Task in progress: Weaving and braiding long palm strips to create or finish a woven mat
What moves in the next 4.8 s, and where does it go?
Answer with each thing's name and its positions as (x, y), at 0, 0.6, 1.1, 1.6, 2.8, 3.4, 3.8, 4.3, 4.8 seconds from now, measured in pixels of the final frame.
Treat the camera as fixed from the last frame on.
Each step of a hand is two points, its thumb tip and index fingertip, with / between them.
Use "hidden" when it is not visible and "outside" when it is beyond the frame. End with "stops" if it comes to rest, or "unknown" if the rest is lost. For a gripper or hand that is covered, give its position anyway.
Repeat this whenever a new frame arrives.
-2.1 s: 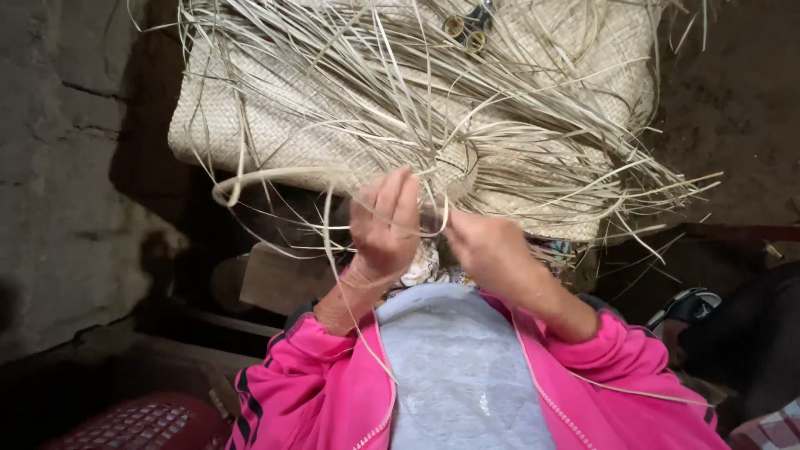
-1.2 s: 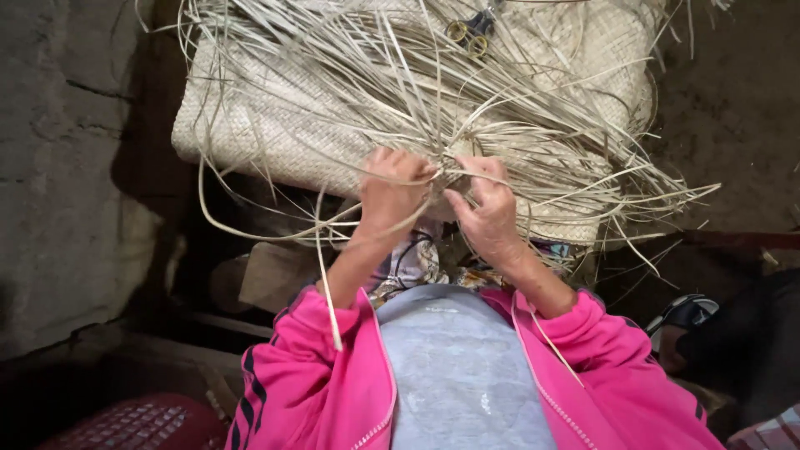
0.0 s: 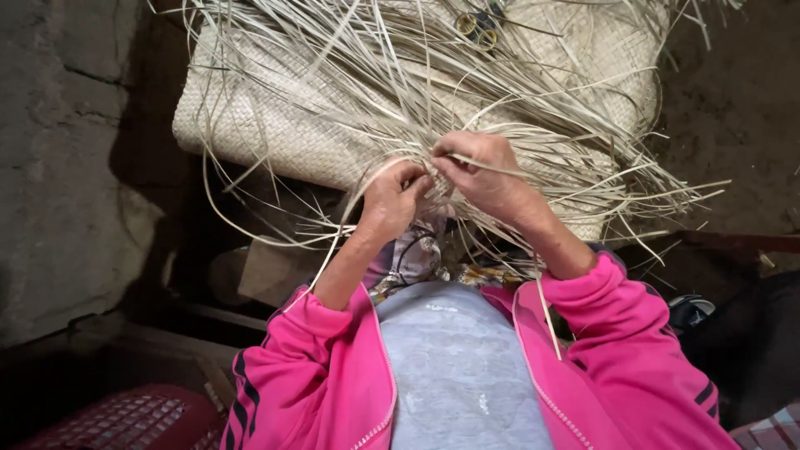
small round palm weaving with long loose strips: (439, 183) (436, 182) (438, 182) (442, 179) (440, 179) (435, 178) (441, 175) (452, 169) (451, 175)
left hand: (430, 179)/(428, 182) (425, 179)/(430, 184) (439, 178)/(433, 174) (434, 178)/(435, 176) (439, 172)/(434, 172) (436, 165)/(431, 172) (432, 169)/(432, 169) (435, 174)/(432, 181) (413, 145)/(407, 148)
right hand: (433, 162)/(432, 162) (437, 188)/(436, 181) (439, 172)/(431, 167) (438, 168)/(436, 165) (437, 160)/(437, 155) (436, 185)/(436, 177) (421, 183)/(428, 179) (567, 122)/(648, 85) (443, 206)/(459, 211)

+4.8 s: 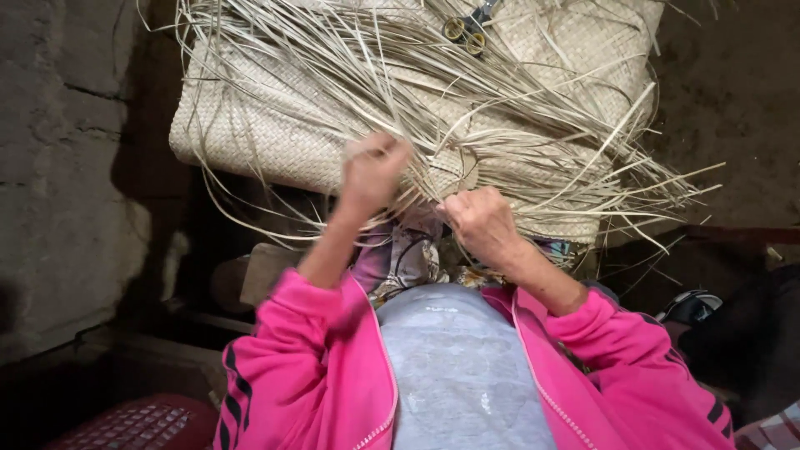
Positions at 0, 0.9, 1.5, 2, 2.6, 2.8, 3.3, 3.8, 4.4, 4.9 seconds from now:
small round palm weaving with long loose strips: (448, 174) (443, 165) (442, 169) (451, 166) (449, 170) (449, 170) (449, 172) (436, 176) (433, 182) (435, 183)
left hand: (409, 145)/(403, 149) (429, 168)/(420, 175) (434, 172)/(422, 173) (425, 160)/(418, 174) (425, 179)/(412, 188) (424, 170)/(399, 188) (413, 179)/(404, 175) (413, 181)/(413, 175) (419, 184)/(423, 175) (429, 185)/(426, 179)
right hand: (441, 206)/(457, 210) (432, 198)/(446, 198) (432, 174)/(425, 173) (363, 270)/(348, 266) (435, 221)/(422, 188) (439, 223)/(423, 184) (433, 225)/(428, 182) (451, 181)/(449, 138) (421, 176)/(422, 170) (419, 171)/(425, 168)

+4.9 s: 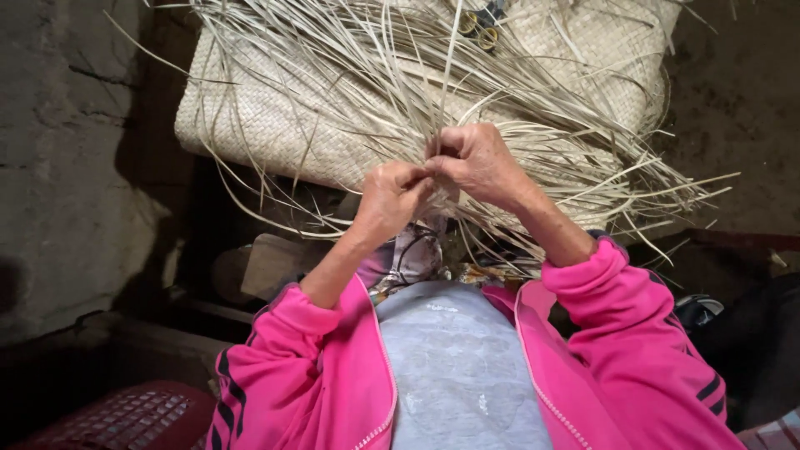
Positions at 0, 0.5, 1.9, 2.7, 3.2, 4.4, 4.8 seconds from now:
left hand: (434, 185)/(431, 179) (431, 174)/(434, 173) (435, 169)/(436, 173) (431, 170)/(435, 175) (443, 174)/(436, 174) (437, 159)/(426, 174) (434, 173)/(430, 178)
right hand: (424, 171)/(430, 168) (436, 178)/(434, 179) (436, 172)/(434, 168) (445, 179)/(445, 177) (442, 161)/(433, 163) (417, 219)/(423, 180) (565, 128)/(588, 122)

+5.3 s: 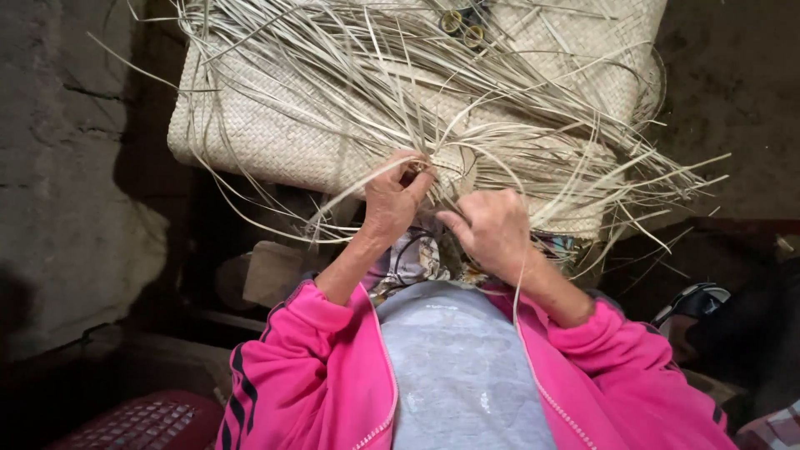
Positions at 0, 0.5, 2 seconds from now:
left hand: (433, 171)/(427, 163) (270, 55)/(256, 59) (409, 182)/(414, 182)
right hand: (440, 214)/(466, 214) (443, 211)/(464, 221) (452, 189)/(454, 199)

